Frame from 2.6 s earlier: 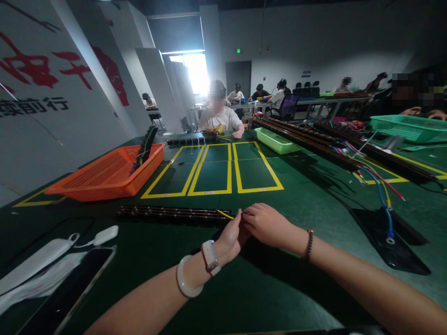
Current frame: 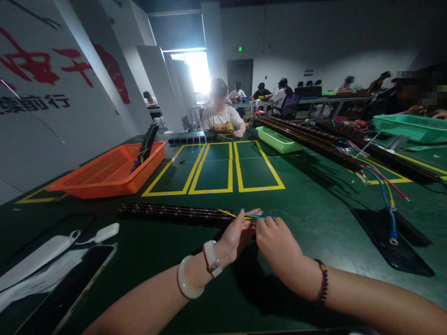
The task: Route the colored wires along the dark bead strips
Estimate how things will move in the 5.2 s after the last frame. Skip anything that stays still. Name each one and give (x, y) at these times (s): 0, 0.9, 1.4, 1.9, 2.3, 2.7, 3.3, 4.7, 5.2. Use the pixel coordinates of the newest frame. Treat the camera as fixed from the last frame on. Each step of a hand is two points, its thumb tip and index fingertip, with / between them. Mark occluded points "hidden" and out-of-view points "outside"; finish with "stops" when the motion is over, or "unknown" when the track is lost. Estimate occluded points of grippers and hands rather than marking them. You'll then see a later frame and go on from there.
left hand: (246, 210)/(259, 210) (250, 215)/(254, 217) (246, 212)/(255, 216) (249, 213)/(255, 218) (252, 214)/(256, 218) (251, 214)/(257, 216) (248, 210)/(257, 219) (250, 212)/(259, 219) (252, 213)/(258, 224)
right hand: (263, 235)/(256, 229) (256, 227)/(252, 221) (257, 217)/(256, 221) (256, 198)/(256, 198) (254, 203)/(253, 203) (252, 212)/(256, 213) (255, 210)/(254, 209) (264, 232)/(262, 234) (268, 206)/(268, 206)

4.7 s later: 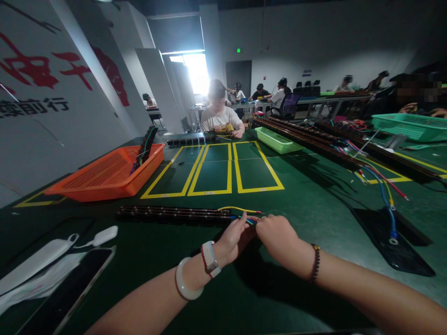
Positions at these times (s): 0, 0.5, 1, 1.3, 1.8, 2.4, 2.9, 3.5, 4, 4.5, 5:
bundle of colored wires: (249, 219) (249, 215) (248, 217) (249, 219) (247, 217) (248, 217) (243, 216) (241, 213) (239, 215) (245, 218) (249, 219)
left hand: (249, 213)/(257, 220) (251, 214)/(257, 225) (250, 217)/(256, 223) (251, 216)/(257, 224) (263, 225)/(271, 244) (267, 229)/(271, 254) (267, 229)/(270, 247) (248, 211)/(261, 218) (244, 213)/(245, 214) (244, 213)/(250, 214) (242, 208)/(252, 216)
right hand: (262, 233)/(261, 235) (266, 207)/(267, 207) (260, 219)/(266, 218) (258, 235)/(261, 226) (267, 222)/(265, 228) (260, 216)/(257, 219) (245, 223)/(245, 220) (248, 213)/(251, 218) (247, 222)/(243, 218) (253, 226)/(255, 221) (255, 214)/(259, 215)

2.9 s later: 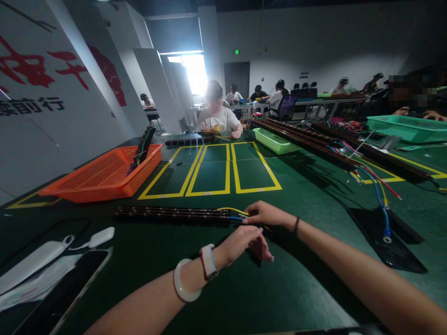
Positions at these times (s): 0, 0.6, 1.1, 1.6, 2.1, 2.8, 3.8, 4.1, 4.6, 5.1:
bundle of colored wires: (241, 216) (240, 213) (238, 215) (243, 218) (247, 219) (249, 221) (247, 217) stops
left hand: (265, 229)/(268, 247) (246, 211)/(259, 218) (242, 213)/(244, 214) (243, 213)/(248, 214) (240, 209)/(250, 217) (245, 214)/(251, 219) (246, 214)/(252, 219) (242, 210)/(252, 220) (245, 212)/(255, 218) (244, 213)/(253, 220)
right hand: (244, 223)/(243, 221) (247, 213)/(249, 218) (245, 222)/(242, 218) (252, 226)/(253, 221) (253, 214)/(257, 215) (250, 202)/(251, 202) (258, 231)/(258, 230) (261, 210)/(263, 212) (262, 213)/(263, 216) (256, 229)/(260, 223)

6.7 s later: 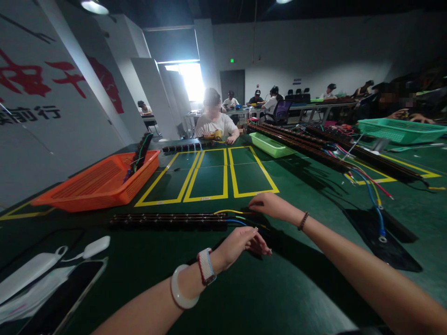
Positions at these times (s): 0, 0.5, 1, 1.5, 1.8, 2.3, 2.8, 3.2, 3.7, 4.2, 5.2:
bundle of colored wires: (241, 219) (239, 219) (237, 217) (237, 219) (243, 222) (244, 219) (247, 221) (249, 223) (248, 223) (247, 222) (247, 220)
left hand: (258, 227)/(267, 245) (257, 228)/(267, 245) (242, 217)/(250, 218) (239, 213)/(245, 219) (239, 214)/(248, 219) (242, 218)/(248, 219) (241, 213)/(250, 217) (242, 214)/(251, 219) (241, 214)/(251, 220) (241, 216)/(251, 221) (244, 217)/(252, 220)
right hand: (251, 207)/(248, 208) (242, 225)/(242, 224) (244, 218)/(244, 218) (245, 222)/(241, 220) (247, 223)/(247, 220) (253, 223)/(253, 223) (252, 211)/(254, 212) (250, 210)/(250, 212) (253, 218)/(251, 214) (251, 230)/(257, 226) (258, 218)/(261, 219)

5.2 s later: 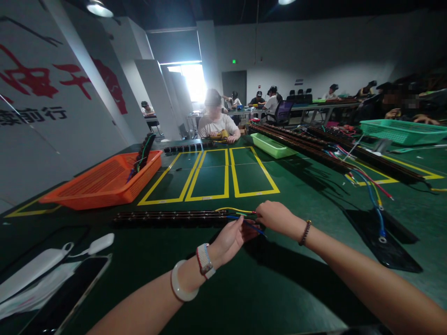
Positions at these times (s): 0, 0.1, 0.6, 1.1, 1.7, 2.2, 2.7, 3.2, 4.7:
bundle of colored wires: (248, 219) (247, 220) (247, 221) (244, 218) (244, 219) (242, 218) (240, 218) (239, 216) (242, 220)
left hand: (245, 216)/(252, 219) (246, 217)/(252, 221) (244, 218)/(252, 224) (251, 223)/(262, 236) (255, 228)/(267, 244) (254, 226)/(266, 246) (254, 226)/(265, 245) (245, 217)/(255, 220) (237, 214)/(246, 217)
right hand: (259, 217)/(262, 218) (259, 219)/(261, 220) (250, 227)/(257, 224) (258, 223)/(256, 226) (262, 230)/(258, 236) (248, 209)/(244, 208) (241, 222)/(242, 221) (245, 216)/(244, 218) (253, 221)/(251, 222)

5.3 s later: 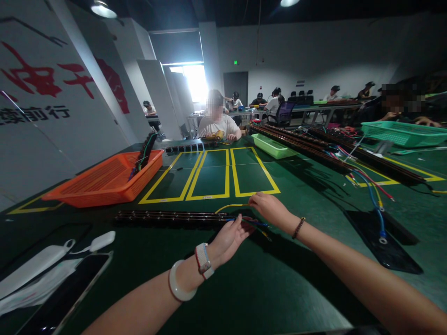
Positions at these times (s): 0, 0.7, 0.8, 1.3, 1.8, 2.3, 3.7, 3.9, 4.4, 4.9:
bundle of colored wires: (249, 221) (247, 220) (247, 220) (246, 218) (247, 219) (249, 221) (245, 218) (242, 216) (240, 216) (236, 216)
left hand: (244, 217)/(249, 218) (244, 217)/(249, 218) (244, 217)/(250, 219) (243, 215)/(252, 219) (243, 216)/(251, 218) (242, 215)/(250, 219) (252, 223)/(262, 234) (251, 223)/(262, 237) (248, 219)/(259, 232) (241, 216)/(247, 216)
right hand: (251, 204)/(251, 205) (247, 216)/(251, 214) (251, 225)/(256, 221) (258, 216)/(257, 217) (257, 210)/(256, 211) (253, 210)/(254, 213) (254, 217)/(250, 220) (245, 214)/(242, 208) (245, 218)/(246, 220) (244, 221)/(241, 219)

